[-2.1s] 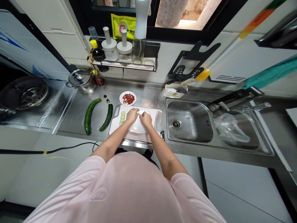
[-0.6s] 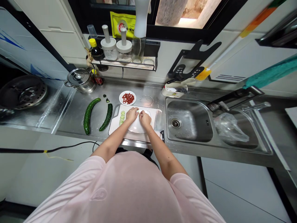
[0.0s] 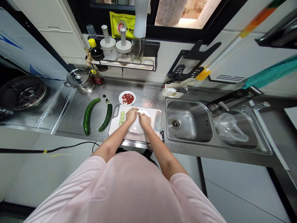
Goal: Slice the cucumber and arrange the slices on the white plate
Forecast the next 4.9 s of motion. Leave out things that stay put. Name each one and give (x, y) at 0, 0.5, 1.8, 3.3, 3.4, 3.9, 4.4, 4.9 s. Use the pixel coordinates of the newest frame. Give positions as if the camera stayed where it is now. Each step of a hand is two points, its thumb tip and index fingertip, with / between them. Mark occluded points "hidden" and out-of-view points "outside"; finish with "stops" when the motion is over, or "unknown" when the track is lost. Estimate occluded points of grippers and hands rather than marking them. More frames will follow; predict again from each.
left hand: (137, 113)/(139, 110) (137, 112)/(138, 110) (138, 113)/(138, 110) (132, 114)/(132, 112) (130, 116)/(131, 113) (120, 124)/(120, 121) (121, 126)/(118, 125) (120, 126)/(119, 126)
right hand: (139, 115)/(139, 114) (139, 116)/(139, 114) (139, 116)/(140, 115) (141, 118)/(141, 116) (141, 119)/(141, 116) (141, 122)/(141, 120) stops

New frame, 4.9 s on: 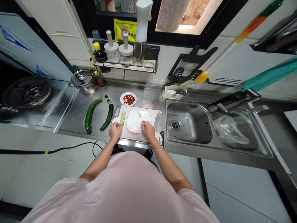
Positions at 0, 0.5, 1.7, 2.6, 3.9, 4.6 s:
thin cucumber slice: (121, 125) (127, 121) (137, 119) (136, 120) (135, 116) (134, 115)
left hand: (121, 125)/(120, 126) (127, 120)/(125, 120) (134, 117)/(136, 119) (136, 119)/(136, 115) (138, 119)/(134, 111) (136, 118)/(134, 112)
right hand: (143, 124)/(143, 122) (142, 122)/(141, 121) (139, 117)/(139, 118) stops

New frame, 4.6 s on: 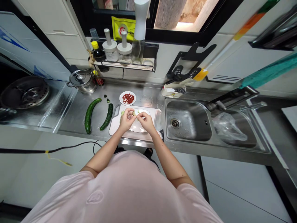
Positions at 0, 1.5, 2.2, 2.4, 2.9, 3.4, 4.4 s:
left hand: (136, 117)/(134, 111) (137, 112)/(136, 111) (136, 114)/(137, 112) (136, 113)/(137, 112) (136, 113)/(136, 112) (136, 113)/(138, 112) (137, 116)/(140, 114)
right hand: (138, 116)/(137, 118) (141, 110)/(142, 111) (141, 112)/(143, 112) stops

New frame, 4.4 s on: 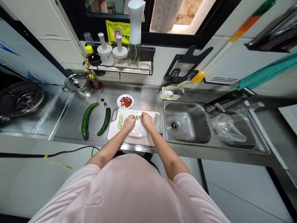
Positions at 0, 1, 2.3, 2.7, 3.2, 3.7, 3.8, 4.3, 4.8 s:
left hand: (135, 120)/(138, 117) (135, 120)/(138, 117) (133, 121)/(135, 117) (126, 123)/(128, 120) (119, 127)/(121, 124) (118, 128)/(117, 126) stops
right hand: (140, 116)/(142, 116) (140, 117)/(142, 116) (142, 120)/(142, 120) (141, 123)/(141, 123) (140, 127)/(139, 127) (141, 128)/(140, 129) (141, 129)/(140, 129) (141, 130)/(140, 131) (141, 131)/(140, 132)

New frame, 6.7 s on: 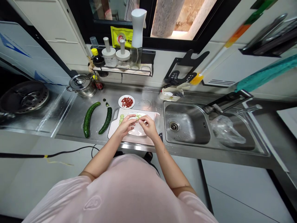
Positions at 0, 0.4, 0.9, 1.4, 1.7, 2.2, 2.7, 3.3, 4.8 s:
thin cucumber slice: (137, 119) (137, 118) (137, 117) (138, 117) (140, 117) (142, 120) (143, 121) stops
left hand: (137, 119)/(136, 116) (137, 120)/(135, 114) (138, 120)/(136, 113) (139, 120)/(137, 113) (141, 120)/(139, 113) (144, 124)/(144, 119) stops
right hand: (140, 121)/(138, 121) (140, 121)/(138, 121) (140, 121)/(139, 122) (140, 120)/(140, 122) (142, 120)/(142, 122) (146, 124)/(146, 125) (147, 125)/(146, 126) stops

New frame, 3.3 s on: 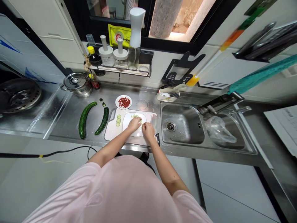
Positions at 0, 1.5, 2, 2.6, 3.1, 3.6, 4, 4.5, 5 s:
left hand: (140, 123)/(142, 121) (140, 123)/(141, 121) (140, 123)/(141, 121) (140, 123)/(141, 121) (140, 122)/(141, 121) (140, 122)/(141, 121) (140, 123)/(141, 121) (139, 126)/(140, 124) (127, 125)/(128, 124)

